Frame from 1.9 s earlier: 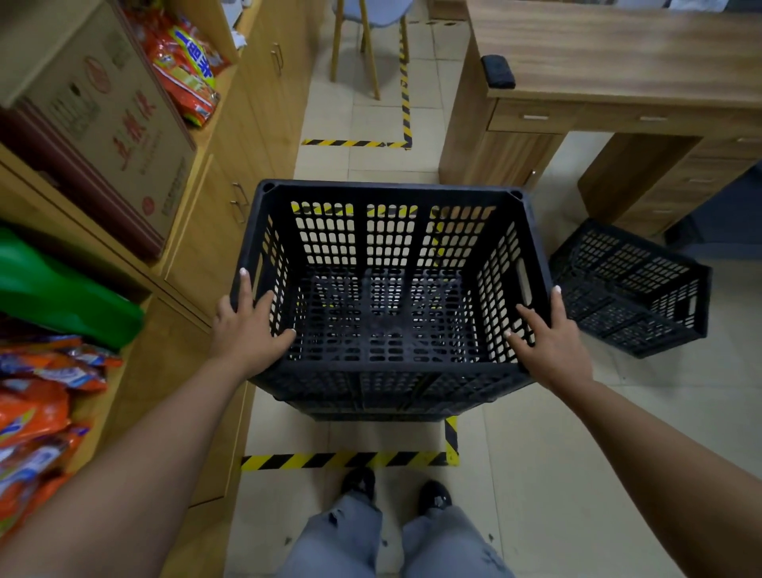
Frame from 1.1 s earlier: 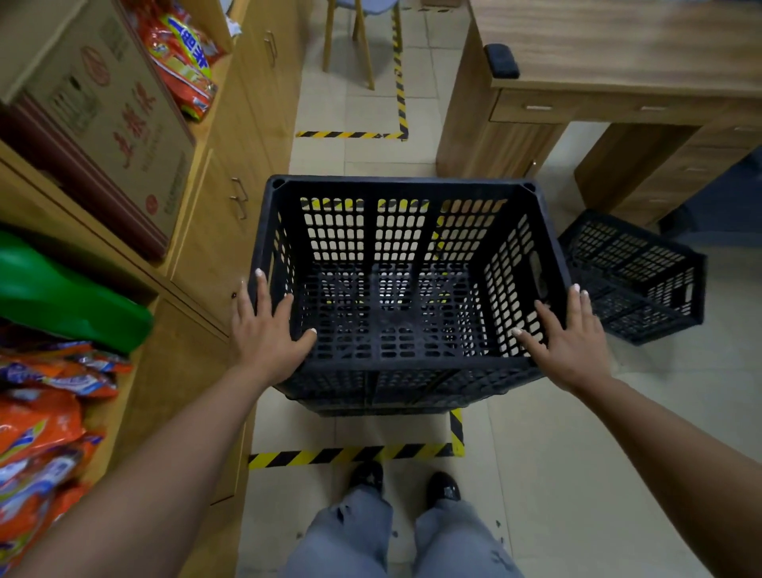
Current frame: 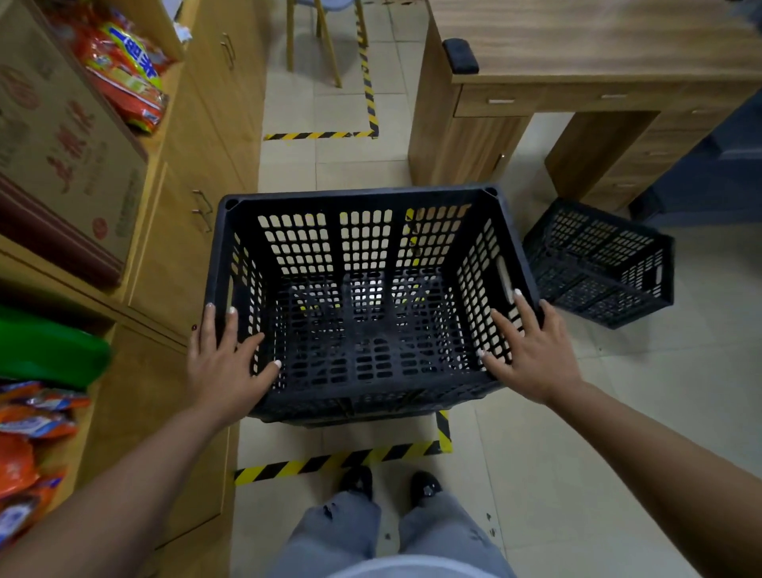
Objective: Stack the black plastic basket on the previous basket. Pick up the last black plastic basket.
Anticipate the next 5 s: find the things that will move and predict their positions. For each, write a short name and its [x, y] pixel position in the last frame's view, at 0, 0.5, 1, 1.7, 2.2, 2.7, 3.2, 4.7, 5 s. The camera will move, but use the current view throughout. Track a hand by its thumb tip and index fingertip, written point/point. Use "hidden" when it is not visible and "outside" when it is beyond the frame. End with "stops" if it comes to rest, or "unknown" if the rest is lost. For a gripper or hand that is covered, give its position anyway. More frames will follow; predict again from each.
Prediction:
black plastic basket: [367, 306] [369, 306] [368, 306] [367, 310] [356, 281] stops
left hand: [279, 358]/[260, 330] [275, 358]/[255, 328] [275, 354]/[260, 328] [280, 361]/[266, 338] [279, 343]/[255, 306] [493, 281]/[472, 230] outside/[748, 212] [668, 178]/[651, 165] [601, 217]/[587, 207]
right hand: [483, 347]/[497, 310] [487, 343]/[498, 309] [485, 344]/[486, 316] [481, 350]/[483, 334] [486, 347]/[488, 302] [625, 333]/[621, 283] outside [758, 197]/[752, 194] [677, 246]/[679, 245]

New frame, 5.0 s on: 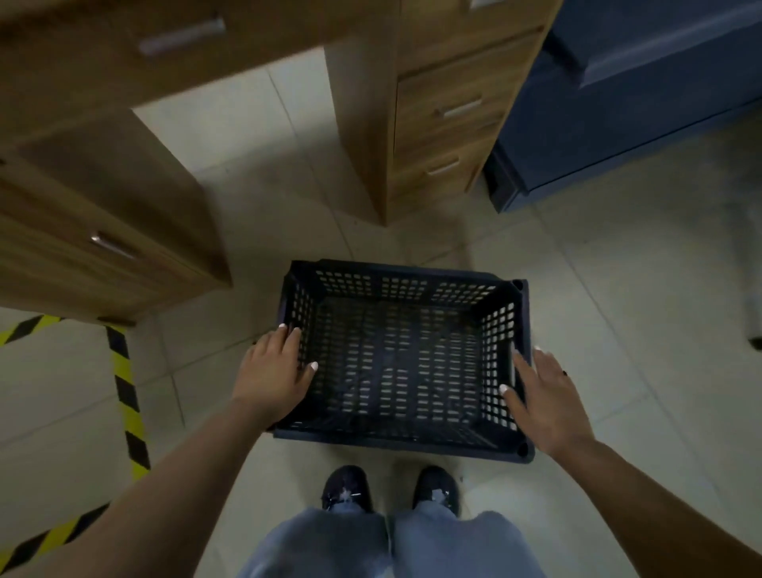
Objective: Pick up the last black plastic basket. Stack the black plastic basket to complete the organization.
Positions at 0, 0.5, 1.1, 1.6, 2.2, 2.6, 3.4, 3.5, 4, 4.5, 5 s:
black plastic basket: [402, 360] [400, 362] [412, 389] [459, 518] hidden hidden hidden hidden hidden hidden hidden
left hand: [316, 357]/[296, 322] [316, 353]/[296, 327] [307, 365]/[277, 337] [119, 475]/[82, 346] unknown
right hand: [502, 380]/[516, 350] [489, 374]/[503, 343] [532, 380]/[555, 338] outside unknown

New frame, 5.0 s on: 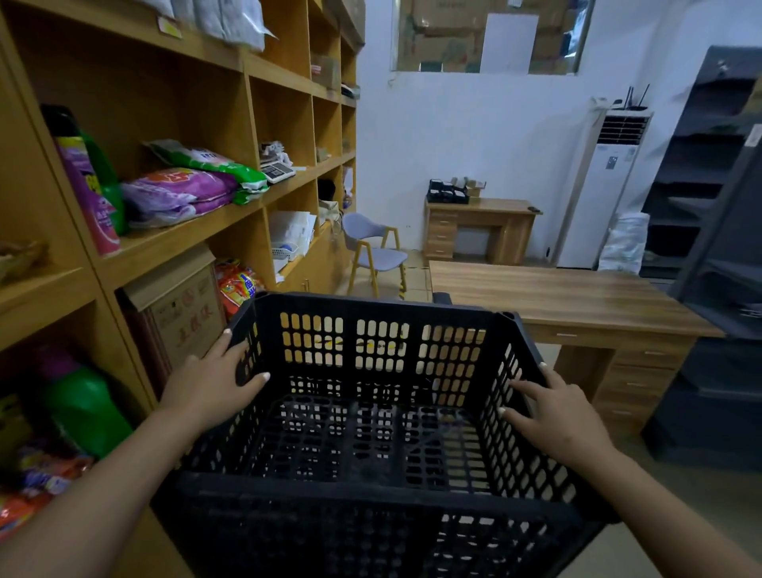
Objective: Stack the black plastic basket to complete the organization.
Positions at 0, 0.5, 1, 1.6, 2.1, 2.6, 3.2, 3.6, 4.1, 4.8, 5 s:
black plastic basket: [379, 435] [382, 434] [369, 409] [312, 360] [313, 351] [317, 354] [316, 355] [312, 358] [317, 358] stops
left hand: [270, 370]/[247, 336] [273, 389]/[250, 349] [260, 338]/[239, 323] [235, 303]/[224, 295] [238, 293]/[227, 288] [242, 297]/[231, 291] [236, 313]/[223, 291] [233, 319]/[219, 298] [230, 316]/[218, 303] [226, 321]/[218, 309] [222, 317]/[214, 306]
right hand: [497, 405]/[506, 373] [502, 417]/[509, 369] [483, 376]/[487, 334] [413, 335]/[425, 308] [411, 323]/[423, 299] [413, 321]/[425, 303] [416, 329]/[436, 306] [421, 352]/[435, 317] [428, 348]/[433, 315] [432, 350]/[432, 325] [447, 342]/[430, 317]

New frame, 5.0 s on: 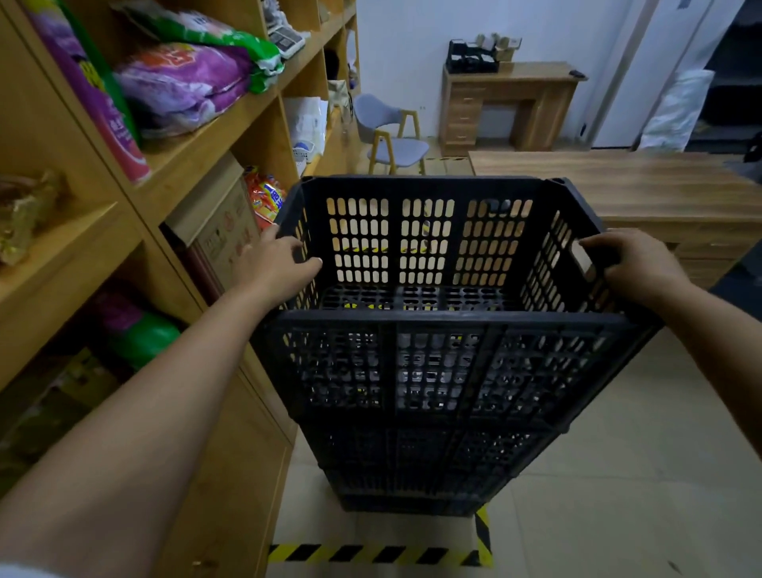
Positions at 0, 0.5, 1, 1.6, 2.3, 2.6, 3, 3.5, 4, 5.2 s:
left hand: [320, 258]/[298, 242] [319, 260]/[303, 242] [284, 269]/[310, 236] [321, 269]/[302, 245] [334, 268]/[307, 239] [340, 273]/[303, 241] [342, 275]/[306, 244] [344, 277]/[311, 247] [340, 276]/[322, 249] [344, 269]/[319, 237]
right hand: [608, 273]/[579, 240] [607, 274]/[578, 247] [619, 276]/[589, 260] [578, 277]/[585, 254] [567, 277]/[585, 248] [569, 282]/[589, 252] [566, 282]/[588, 254] [570, 283]/[587, 256] [568, 295]/[545, 268] [557, 269]/[562, 242]

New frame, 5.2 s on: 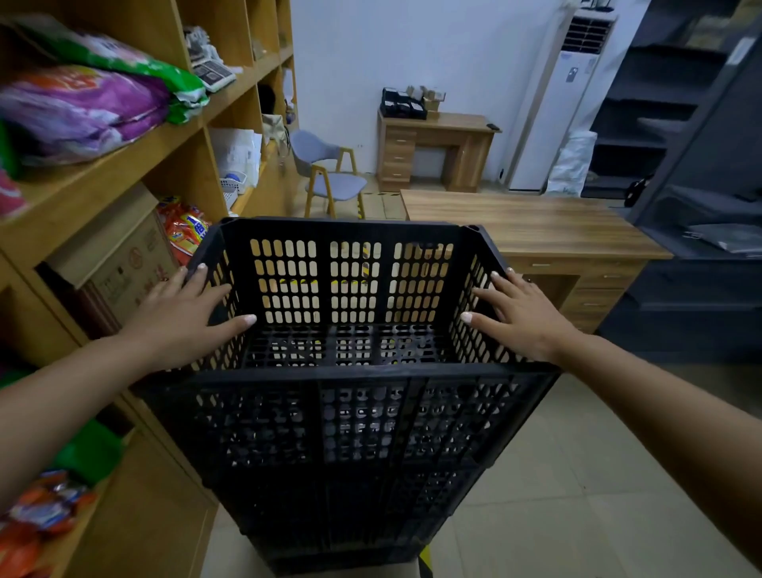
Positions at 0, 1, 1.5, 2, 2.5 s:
right hand: [465, 313]/[472, 285] [460, 325]/[471, 302] [463, 316]/[473, 305] stops

